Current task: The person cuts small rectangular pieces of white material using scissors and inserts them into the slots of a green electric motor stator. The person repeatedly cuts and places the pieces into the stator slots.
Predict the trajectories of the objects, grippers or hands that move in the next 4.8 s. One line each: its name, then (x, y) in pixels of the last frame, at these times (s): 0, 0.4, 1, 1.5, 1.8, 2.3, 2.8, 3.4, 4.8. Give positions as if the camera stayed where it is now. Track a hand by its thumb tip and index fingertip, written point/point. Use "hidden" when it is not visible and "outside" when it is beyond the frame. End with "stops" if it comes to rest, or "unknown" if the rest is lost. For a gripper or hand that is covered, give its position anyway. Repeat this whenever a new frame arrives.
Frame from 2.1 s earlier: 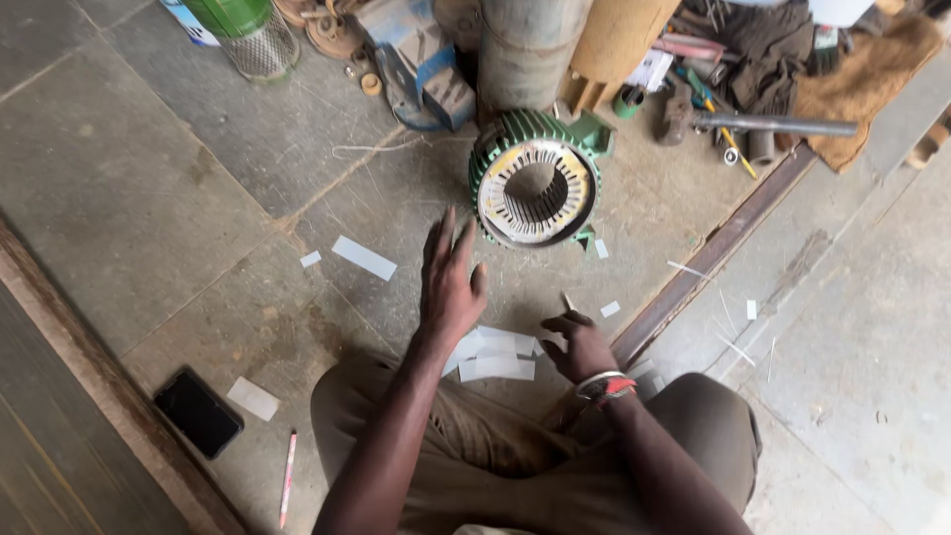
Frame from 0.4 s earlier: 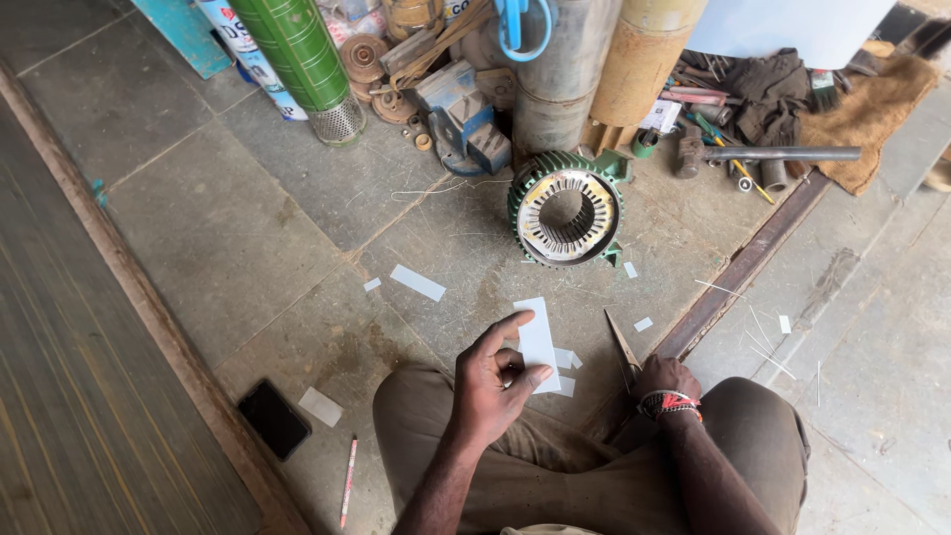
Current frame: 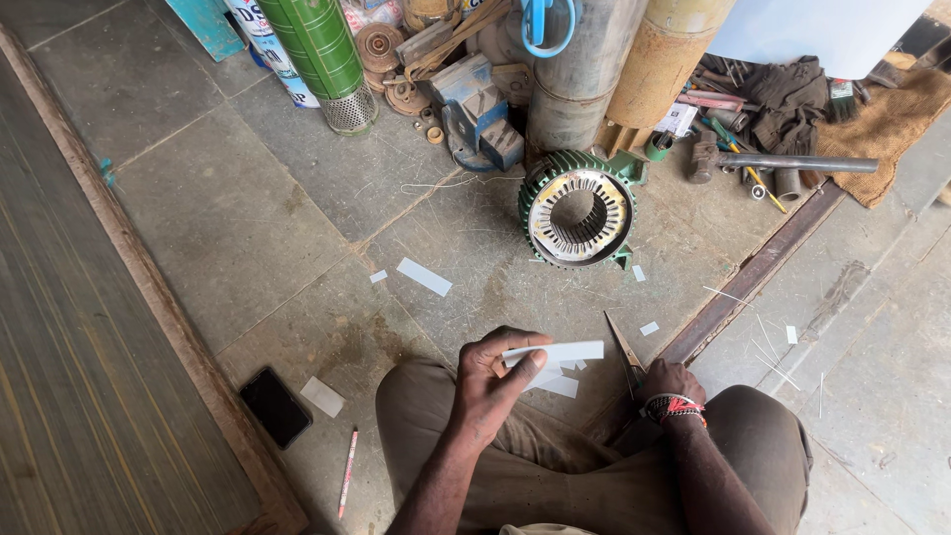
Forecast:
green-handled scissors: (630, 361) (628, 362) (627, 350) (632, 362) (635, 363) (640, 360) (632, 362) (628, 366) (628, 446)
white insulation strip: (554, 352) (564, 368) (589, 390) (581, 363) (578, 354) (576, 337) (570, 355) (525, 343) (580, 328)
left hand: (545, 358)/(545, 341) (550, 364)/(537, 358) (540, 387)/(562, 382) (583, 355)/(575, 310) (573, 341)/(572, 314) (575, 364)/(574, 304) (557, 361)/(548, 331) (527, 346)/(507, 326) (587, 350)/(578, 294)
right hand: (645, 384)/(653, 381) (643, 382)/(651, 378) (613, 380)/(615, 367) (645, 388)/(651, 379) (652, 379)/(652, 372) (650, 383)/(658, 384) (654, 389)/(657, 388) (652, 390)/(654, 392) (624, 519)/(620, 466)

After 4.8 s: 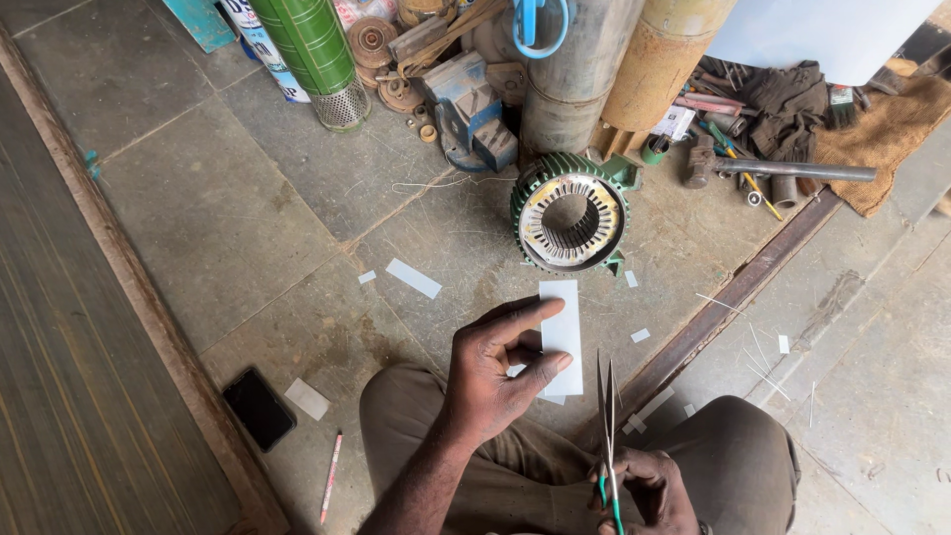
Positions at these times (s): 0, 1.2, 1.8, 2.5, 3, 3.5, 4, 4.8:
green-handled scissors: (609, 453) (609, 453) (608, 453) (618, 449) (630, 452) (646, 450) (653, 452) (615, 403)
white insulation strip: (560, 337) (578, 324) (582, 327) (600, 339) (621, 362) (637, 394) (643, 403) (573, 405)
left hand: (566, 360)/(559, 303) (587, 376)/(571, 286) (592, 382)/(578, 290) (613, 398)/(601, 301) (630, 421)/(623, 323) (643, 451)/(640, 351) (646, 460)/(645, 363) (592, 401)/(582, 357)
right hand: (603, 526)/(600, 472) (602, 534)/(622, 468) (595, 524)/(615, 473) (595, 519)/(629, 467) (607, 520)/(611, 486) (612, 513)/(617, 476) (616, 512)/(622, 475) (625, 432)/(621, 410)

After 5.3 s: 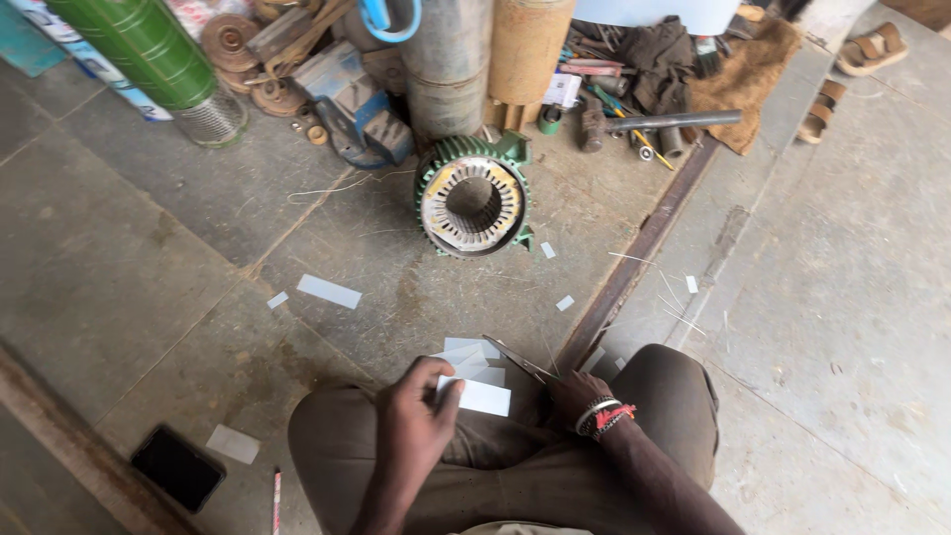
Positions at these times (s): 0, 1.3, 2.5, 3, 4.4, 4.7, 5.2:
green-handled scissors: (532, 370) (523, 346) stops
white insulation strip: (474, 395) (536, 422) (543, 341) (512, 369) (449, 277) (452, 269) (452, 259)
left hand: (459, 384)/(450, 376) (521, 427)/(524, 415) (477, 378)/(476, 361) (493, 364)/(500, 353) (457, 298)/(441, 257) (455, 293)/(443, 265) (455, 273)/(444, 255)
right hand: (555, 396)/(552, 385) (534, 444)/(524, 411) (538, 349)/(544, 332) (506, 377)/(504, 357) (454, 251)/(457, 257) (458, 248)/(460, 256) (458, 241)/(463, 247)

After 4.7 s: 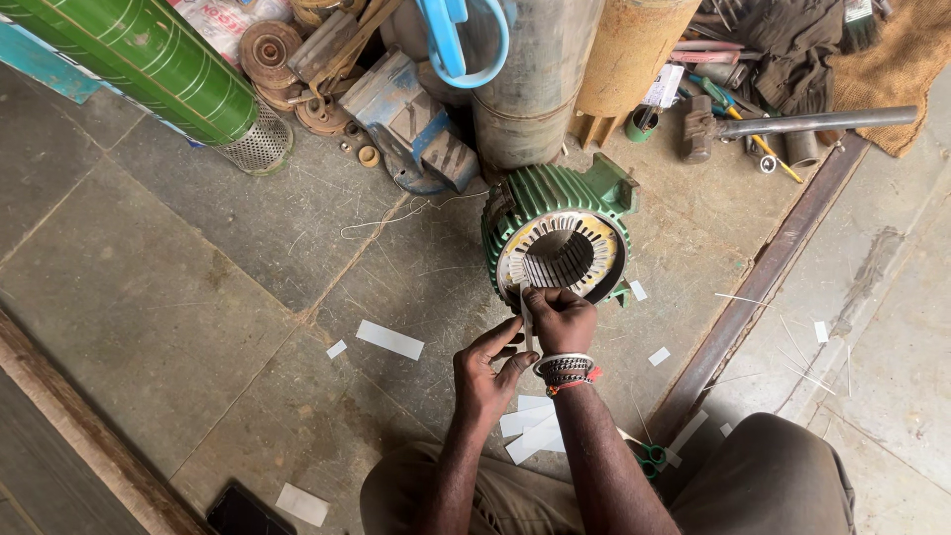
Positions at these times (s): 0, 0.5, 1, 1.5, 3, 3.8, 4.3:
left hand: (534, 353)/(518, 318) (534, 329)/(519, 305) (535, 315)/(522, 296) (535, 310)/(488, 279) (510, 300)/(484, 282) (509, 291)/(483, 284) (506, 287)/(479, 285)
right hand: (532, 291)/(533, 297) (531, 280)/(536, 284) (527, 280)/(540, 284) (527, 286)/(533, 293) (520, 284)/(526, 288) (542, 288)/(525, 258) (538, 294)/(517, 263)

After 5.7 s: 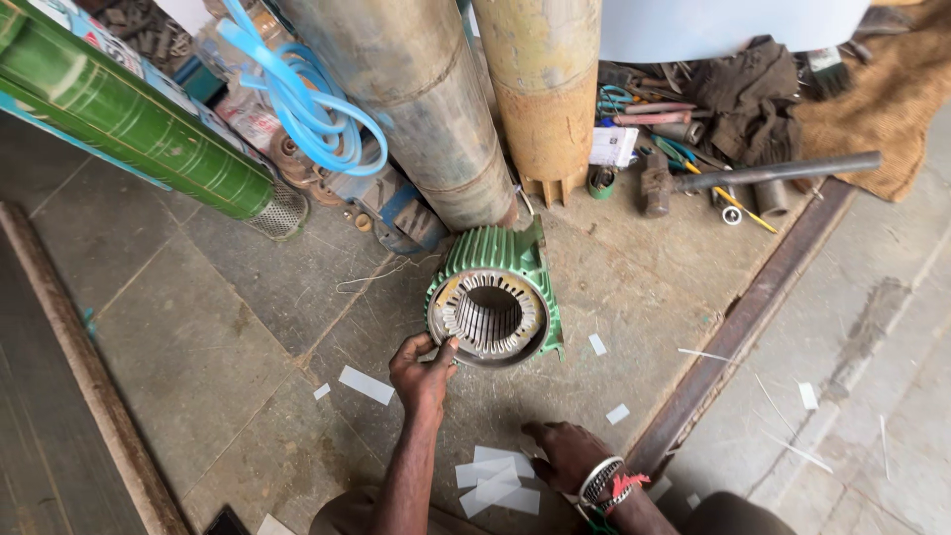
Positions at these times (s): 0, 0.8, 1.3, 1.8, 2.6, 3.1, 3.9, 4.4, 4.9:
white insulation strip: (490, 490) (490, 490) (490, 490) (490, 490) (506, 483) (457, 521) outside outside outside
left hand: (453, 340)/(440, 336) (459, 338)/(446, 334) (457, 336)/(445, 332) (457, 353)/(439, 335) (506, 486)/(501, 460) (474, 496)/(479, 494) outside/(459, 493) outside outside
right hand: (539, 466)/(524, 426) (552, 443)/(544, 412) (546, 438)/(539, 405) (561, 426)/(546, 396) (588, 506)/(602, 490) (542, 494)/(541, 481) (507, 512)/(499, 487) outside outside

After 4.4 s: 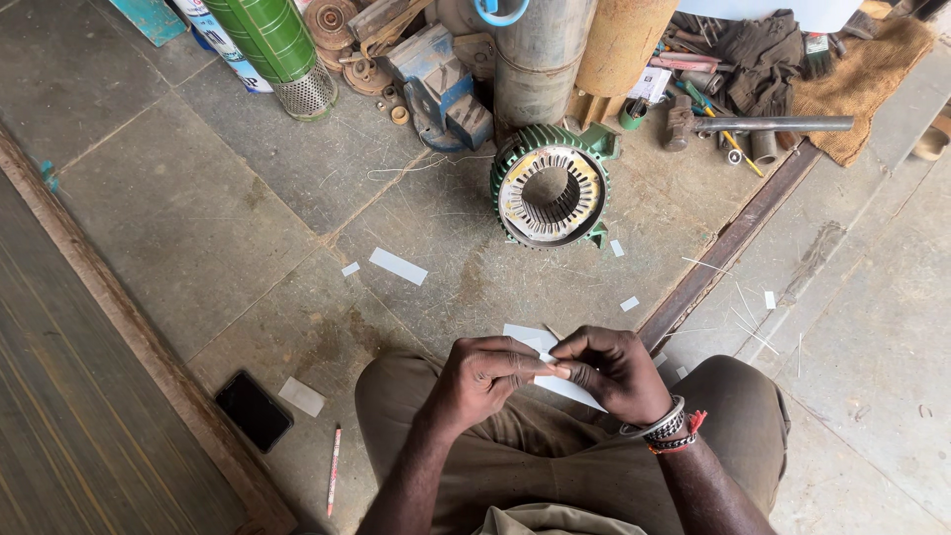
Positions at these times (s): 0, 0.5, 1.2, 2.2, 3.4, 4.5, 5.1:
green-handled scissors: (559, 337) (559, 337) (559, 337) (600, 366) (607, 428) (603, 432) (616, 431)
white insulation strip: (569, 385) (570, 377) (556, 343) (537, 324) (562, 303) (564, 305) (584, 315)
left hand: (532, 370)/(547, 367) (531, 377)/(547, 376) (534, 331)/(523, 316) (548, 337)/(537, 298) (581, 353)/(566, 275) (587, 356)/(570, 277) (606, 378)/(590, 293)
right hand: (556, 371)/(550, 355) (556, 401)/(552, 356) (606, 359)/(609, 346) (613, 389)/(625, 383) (605, 517)/(610, 453) (595, 506)/(597, 461) (601, 503)/(624, 447)

